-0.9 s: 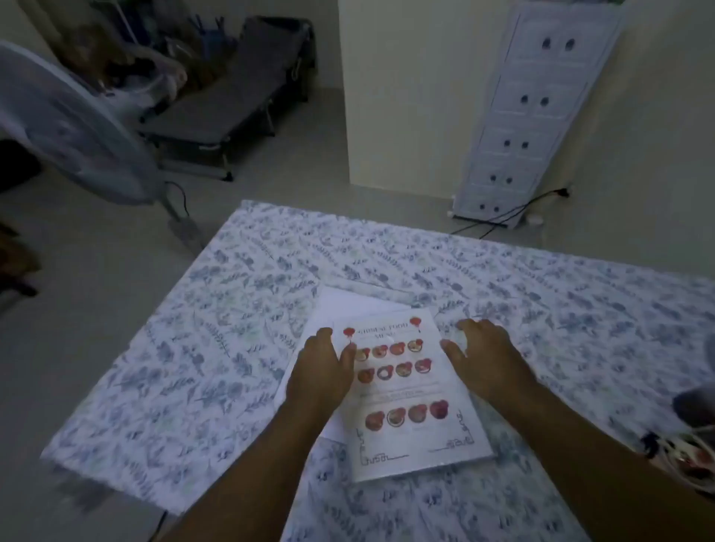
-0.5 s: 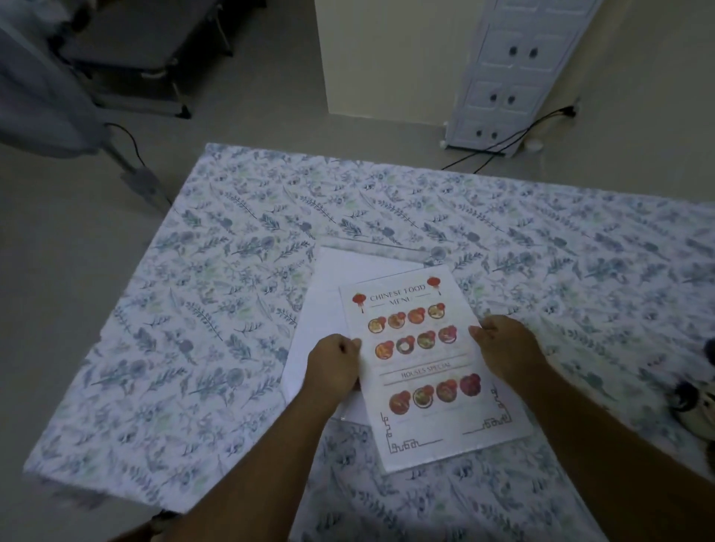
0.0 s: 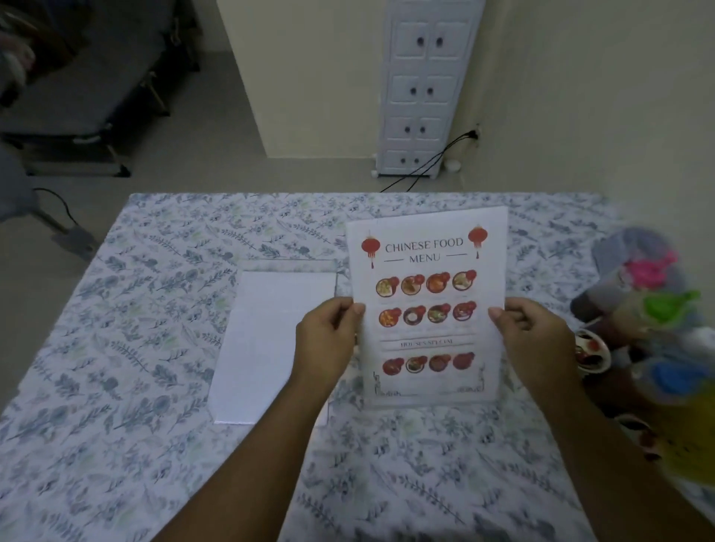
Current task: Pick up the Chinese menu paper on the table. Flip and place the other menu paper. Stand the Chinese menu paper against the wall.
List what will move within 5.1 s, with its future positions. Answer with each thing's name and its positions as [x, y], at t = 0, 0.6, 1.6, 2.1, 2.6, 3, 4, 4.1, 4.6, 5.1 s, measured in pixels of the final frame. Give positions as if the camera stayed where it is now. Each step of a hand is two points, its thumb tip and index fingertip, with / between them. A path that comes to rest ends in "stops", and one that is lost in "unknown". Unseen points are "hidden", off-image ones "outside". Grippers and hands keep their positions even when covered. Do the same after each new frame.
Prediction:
Chinese food menu stand: [427, 313] [453, 324] stops
Thai food menu stand: [274, 344] [274, 344] [274, 344] [268, 352] [239, 355] [214, 329] [209, 338] stops
left hand: [360, 306]/[367, 313] [381, 323]/[391, 320] [224, 372]/[203, 350] [212, 368]/[218, 368] [147, 362]/[160, 350] [128, 318]/[137, 311] [156, 397]/[143, 360] [197, 432]/[174, 388] [354, 423]/[325, 364] [383, 304]/[392, 311]
right hand: [500, 311]/[499, 311] [518, 330]/[517, 332] [294, 385]/[321, 344] [307, 372]/[310, 373] [314, 356]/[308, 331] [284, 310]/[273, 307] [279, 394]/[305, 349] [300, 430]/[328, 370] [441, 430]/[478, 377] [523, 312]/[516, 322]

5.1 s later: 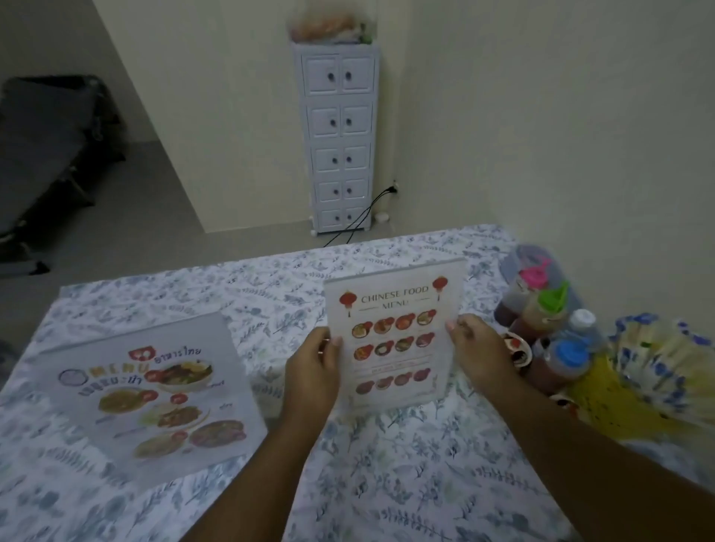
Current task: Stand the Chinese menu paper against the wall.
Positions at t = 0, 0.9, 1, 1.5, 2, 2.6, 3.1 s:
Chinese food menu stand: [394, 344] [463, 201] [463, 201] [464, 203] [464, 203] hidden hidden
Thai food menu stand: [165, 408] [165, 408] [165, 408] [165, 408] [165, 408] [165, 408] [114, 343]
left hand: [333, 338]/[342, 343] [431, 191]/[439, 190] [430, 194]/[438, 193] [430, 196]/[415, 189] [357, 338]/[325, 306] [155, 447]/[109, 428] [36, 356]/[54, 352]
right hand: [449, 322]/[446, 332] [501, 188]/[499, 201] [500, 190]/[499, 204] [492, 196]/[495, 192] [389, 313]/[401, 280] [256, 398]/[267, 363] [176, 329]/[174, 336]

